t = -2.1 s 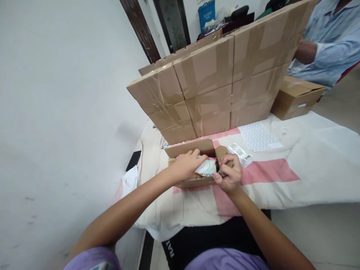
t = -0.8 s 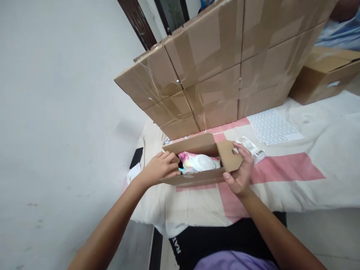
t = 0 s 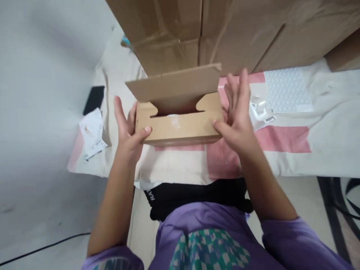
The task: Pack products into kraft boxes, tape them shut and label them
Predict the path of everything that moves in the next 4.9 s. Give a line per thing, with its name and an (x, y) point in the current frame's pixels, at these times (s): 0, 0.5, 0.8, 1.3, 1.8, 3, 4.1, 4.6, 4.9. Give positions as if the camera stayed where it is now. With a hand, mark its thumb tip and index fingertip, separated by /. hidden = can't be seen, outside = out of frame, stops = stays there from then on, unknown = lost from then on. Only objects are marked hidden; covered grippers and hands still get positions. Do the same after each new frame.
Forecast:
long kraft box: (177, 116) (195, 106) (189, 113) (189, 112) (191, 116) (177, 102) stops
left hand: (153, 131)/(119, 91) (154, 100)/(164, 95) (159, 114)/(163, 112) (198, 130)/(195, 105) (199, 127)/(194, 106) (261, 124)/(266, 99) (266, 121)/(264, 98) (271, 123)/(263, 98) (268, 125)/(262, 98)
right hand: (206, 117)/(226, 71) (223, 94)/(203, 111) (217, 84)/(217, 84) (224, 93)/(219, 84) (256, 100)/(255, 87) (285, 100)/(269, 115) (276, 104)/(273, 117) (272, 108)/(279, 120) (273, 113)/(283, 124)

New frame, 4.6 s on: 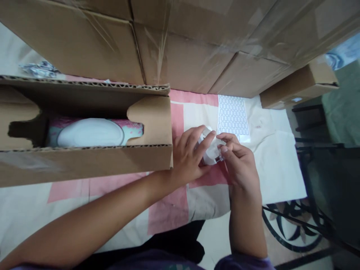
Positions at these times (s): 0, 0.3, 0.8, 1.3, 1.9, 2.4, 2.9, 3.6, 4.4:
white tape dispenser: (211, 149) (214, 146) (216, 145) (220, 148) (218, 146) (217, 145) (216, 144) (210, 142) (203, 140)
left hand: (219, 161)/(214, 132) (217, 162)/(213, 132) (217, 164)/(214, 131) (216, 163)/(213, 132) (216, 161)/(213, 131) (215, 162)/(212, 131) (214, 162)/(212, 131) stops
right hand: (221, 146)/(226, 160) (222, 151)/(229, 165) (217, 159)/(227, 174) (216, 160)/(228, 173) (216, 161)/(226, 170) (216, 161)/(226, 169) (216, 161)/(227, 172) (216, 161)/(225, 172) (222, 163)/(228, 172)

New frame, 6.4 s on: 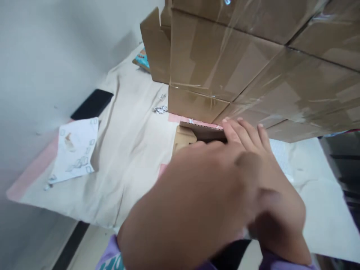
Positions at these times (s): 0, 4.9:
long kraft box: (194, 137) (224, 164)
right hand: (223, 149)/(220, 123) (229, 154)/(216, 156)

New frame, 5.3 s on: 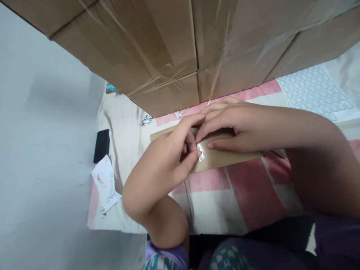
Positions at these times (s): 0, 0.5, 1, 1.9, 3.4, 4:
long kraft box: (211, 152) (211, 152) (209, 150) (196, 151) stops
left hand: (199, 150)/(210, 120) (196, 150)/(201, 124) (197, 148)/(196, 122) (229, 161)/(235, 147) (317, 136)/(309, 103) (324, 115)/(330, 117)

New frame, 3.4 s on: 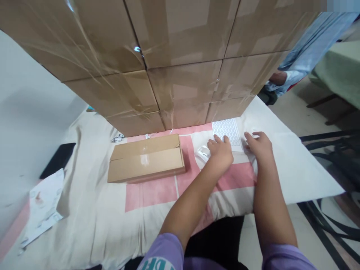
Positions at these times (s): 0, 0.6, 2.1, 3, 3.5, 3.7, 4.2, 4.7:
sheet of blue-bordered labels: (228, 133) (225, 130) (230, 130) (235, 131) (236, 131) stops
left hand: (230, 158)/(225, 138) (228, 145)/(232, 146) (228, 139)/(224, 133) (226, 137)/(229, 134) (227, 137)/(229, 128) (228, 136)/(230, 129) (227, 137)/(229, 135) (230, 137)/(229, 134)

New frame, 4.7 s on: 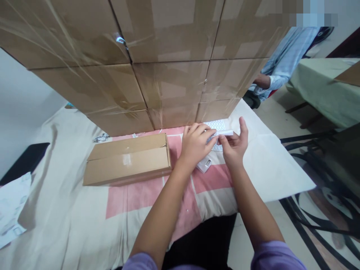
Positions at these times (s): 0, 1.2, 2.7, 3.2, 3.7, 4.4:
left hand: (217, 136)/(216, 133) (206, 128)/(206, 133) (204, 125)/(205, 133) (223, 134)/(224, 140) (230, 144)/(228, 149) (211, 134)/(211, 138)
right hand: (221, 136)/(239, 118) (220, 141)/(236, 123) (210, 135)/(215, 129) unknown

